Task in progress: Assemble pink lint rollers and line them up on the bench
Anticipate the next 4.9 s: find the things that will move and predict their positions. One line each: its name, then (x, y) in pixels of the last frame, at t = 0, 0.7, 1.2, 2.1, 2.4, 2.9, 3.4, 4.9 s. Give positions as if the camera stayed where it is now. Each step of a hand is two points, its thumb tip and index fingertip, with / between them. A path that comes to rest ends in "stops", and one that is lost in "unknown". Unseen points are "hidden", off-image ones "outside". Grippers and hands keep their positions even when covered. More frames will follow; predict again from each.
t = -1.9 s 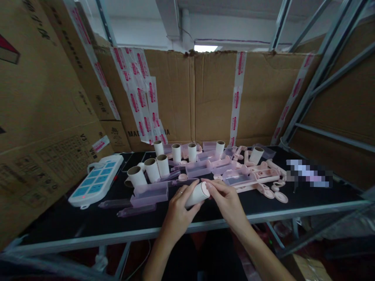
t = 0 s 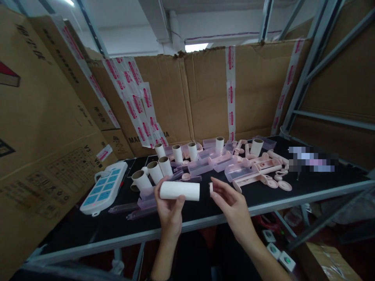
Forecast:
white lint paper roll: (180, 191) (185, 190) (188, 193) (194, 195) (193, 196) stops
round pink end cap: (211, 190) (205, 192) (198, 207) hidden hidden hidden hidden hidden
pink roller frame: (247, 180) (247, 180) (247, 179) (240, 186) (240, 186) (242, 188) stops
left hand: (182, 193)/(165, 179) (190, 194)/(173, 178) (180, 189)/(181, 178) (191, 187)/(191, 178) (189, 187)/(191, 180) (189, 187)/(192, 179) (188, 186)/(191, 178) (187, 187)/(189, 180)
right hand: (214, 192)/(212, 178) (205, 200)/(203, 186) (252, 183)/(245, 176) (241, 193)/(236, 189) (243, 194)/(236, 188) (244, 195)/(238, 186) (235, 257)/(224, 253) outside

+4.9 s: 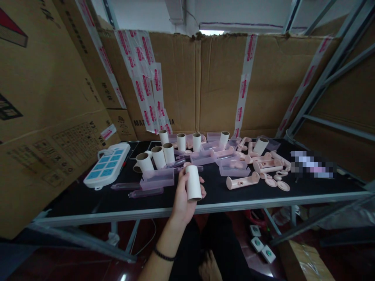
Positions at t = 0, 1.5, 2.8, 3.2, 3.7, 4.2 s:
white lint paper roll: (193, 183) (199, 181) (190, 181) (195, 179) (201, 179) (200, 179)
round pink end cap: hidden (208, 192) (194, 195) hidden hidden hidden
pink roller frame: (243, 182) (243, 182) (238, 186) (214, 181) (211, 179) (210, 179)
left hand: (190, 173)/(192, 168) (194, 176)/(190, 173) (185, 172)/(189, 169) (191, 171)/(187, 166) (201, 169)/(193, 162) (203, 170)/(196, 161)
right hand: (196, 271)/(191, 267) (207, 196)/(210, 190) (246, 184)/(238, 178) (217, 164)/(208, 168) (212, 160)/(204, 165) (210, 160)/(203, 162)

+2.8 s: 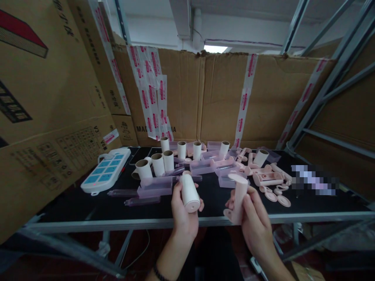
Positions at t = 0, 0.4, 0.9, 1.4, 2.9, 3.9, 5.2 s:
white lint paper roll: (190, 192) (195, 190) (200, 190) (200, 191) (198, 195) (191, 190) (187, 195)
pink roller frame: (238, 200) (214, 194) (210, 191) (210, 191) (207, 191) (196, 186) (195, 190)
left hand: (184, 182)/(189, 179) (191, 181)/(187, 176) (202, 180)/(194, 172) (203, 181)/(196, 171) (202, 193)/(194, 172) (192, 180)/(192, 174) (183, 181)/(184, 175)
right hand: (247, 198)/(239, 191) (217, 176)/(208, 179) (212, 172)/(204, 176) (211, 172)/(204, 173) (208, 178)/(203, 185) (199, 194)/(200, 175) (251, 186)/(248, 179)

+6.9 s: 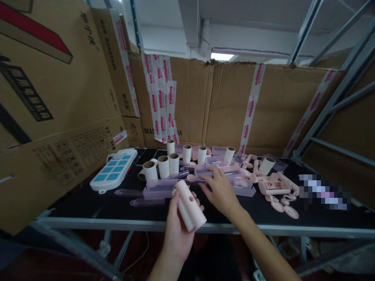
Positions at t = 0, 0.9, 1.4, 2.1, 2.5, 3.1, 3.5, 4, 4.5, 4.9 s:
white lint paper roll: (184, 211) (177, 200) (188, 200) (184, 203) (187, 207) (190, 207) (191, 212) (195, 214) (215, 233) (213, 219)
pink roller frame: (192, 204) (187, 194) (199, 199) (197, 203) (200, 207) (204, 208) (205, 212) (208, 212) (224, 227) (218, 214)
translucent purple handle: (199, 180) (210, 183) (224, 194) (226, 197) (232, 200) (238, 203) (237, 206) (239, 204) (244, 205) (207, 191)
left hand: (181, 191)/(187, 189) (183, 186)/(184, 182) (198, 189)/(194, 184) (198, 192)/(195, 188) (201, 194)/(197, 191) (206, 195)/(197, 189) (208, 198)/(199, 193) (208, 201)/(196, 190) (213, 218)/(201, 190) (211, 191)/(211, 190)
right hand: (202, 183)/(199, 178) (209, 187)/(209, 183) (222, 199)/(218, 194) (224, 207)/(217, 196) (230, 212)/(221, 197) (232, 214)/(224, 201) (229, 218)/(221, 206) (229, 206)/(234, 197) (230, 210)/(240, 198) (249, 192)/(247, 182)

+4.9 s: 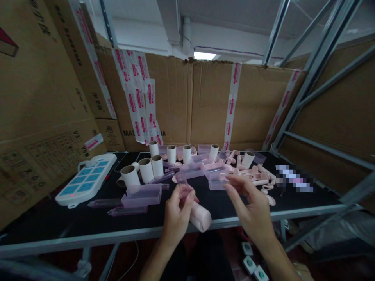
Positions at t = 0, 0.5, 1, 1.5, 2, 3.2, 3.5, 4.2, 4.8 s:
white lint paper roll: (196, 221) (197, 208) (199, 209) (185, 208) (168, 206) (167, 207) (197, 199) (233, 174) (213, 187)
pink roller frame: (200, 215) (198, 200) (199, 202) (195, 217) (193, 229) (172, 197) (202, 189) (237, 167) (217, 179)
translucent purple handle: (186, 194) (186, 180) (187, 187) (193, 183) (197, 183) (201, 182) (190, 166) (244, 152) (222, 163)
pink heart-loop cap: hidden (263, 189) (230, 169) (196, 167) (202, 170) (208, 170) (191, 147) (253, 135) (227, 147)
translucent purple roller cover: (220, 183) (220, 183) (220, 183) (220, 183) (220, 183) (220, 183) (220, 183) (223, 185) (210, 197)
left hand: (193, 193)/(194, 191) (194, 187)/(190, 186) (191, 187)/(189, 178) (197, 183)/(195, 183) (203, 184)/(203, 181) (205, 182)/(203, 183) (198, 162)/(197, 164) (218, 189)/(219, 171) (200, 200)/(199, 175)
right hand: (228, 189)/(227, 180) (252, 188)/(256, 189) (236, 172)/(238, 172) (197, 167)/(200, 164) (203, 171)/(201, 172) (208, 170)/(204, 168) (198, 197)/(198, 180) (243, 171)/(240, 167) (223, 184)/(221, 178)

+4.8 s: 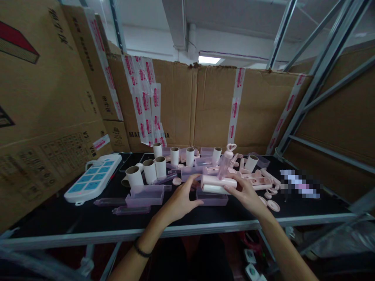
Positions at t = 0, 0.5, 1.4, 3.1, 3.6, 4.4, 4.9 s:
white lint paper roll: (216, 189) (205, 200) (204, 204) hidden hidden hidden hidden
pink roller frame: (219, 182) (207, 190) (204, 196) hidden hidden (275, 157) (275, 157)
translucent purple handle: (224, 165) (210, 175) (208, 183) hidden hidden (280, 149) (280, 149)
pink heart-loop cap: (230, 150) (215, 160) (211, 169) hidden hidden (285, 140) (285, 140)
translucent purple roller cover: (212, 199) (206, 205) (205, 206) hidden hidden (274, 162) (274, 162)
left hand: (203, 202)/(202, 177) (195, 207)/(195, 185) (194, 205)/(199, 192) (191, 202)/(194, 193) (191, 201)/(194, 191) (191, 202)/(195, 195) (191, 202)/(195, 197)
right hand: (225, 186)/(223, 180) (214, 195)/(211, 188) (208, 211)/(206, 187) unknown

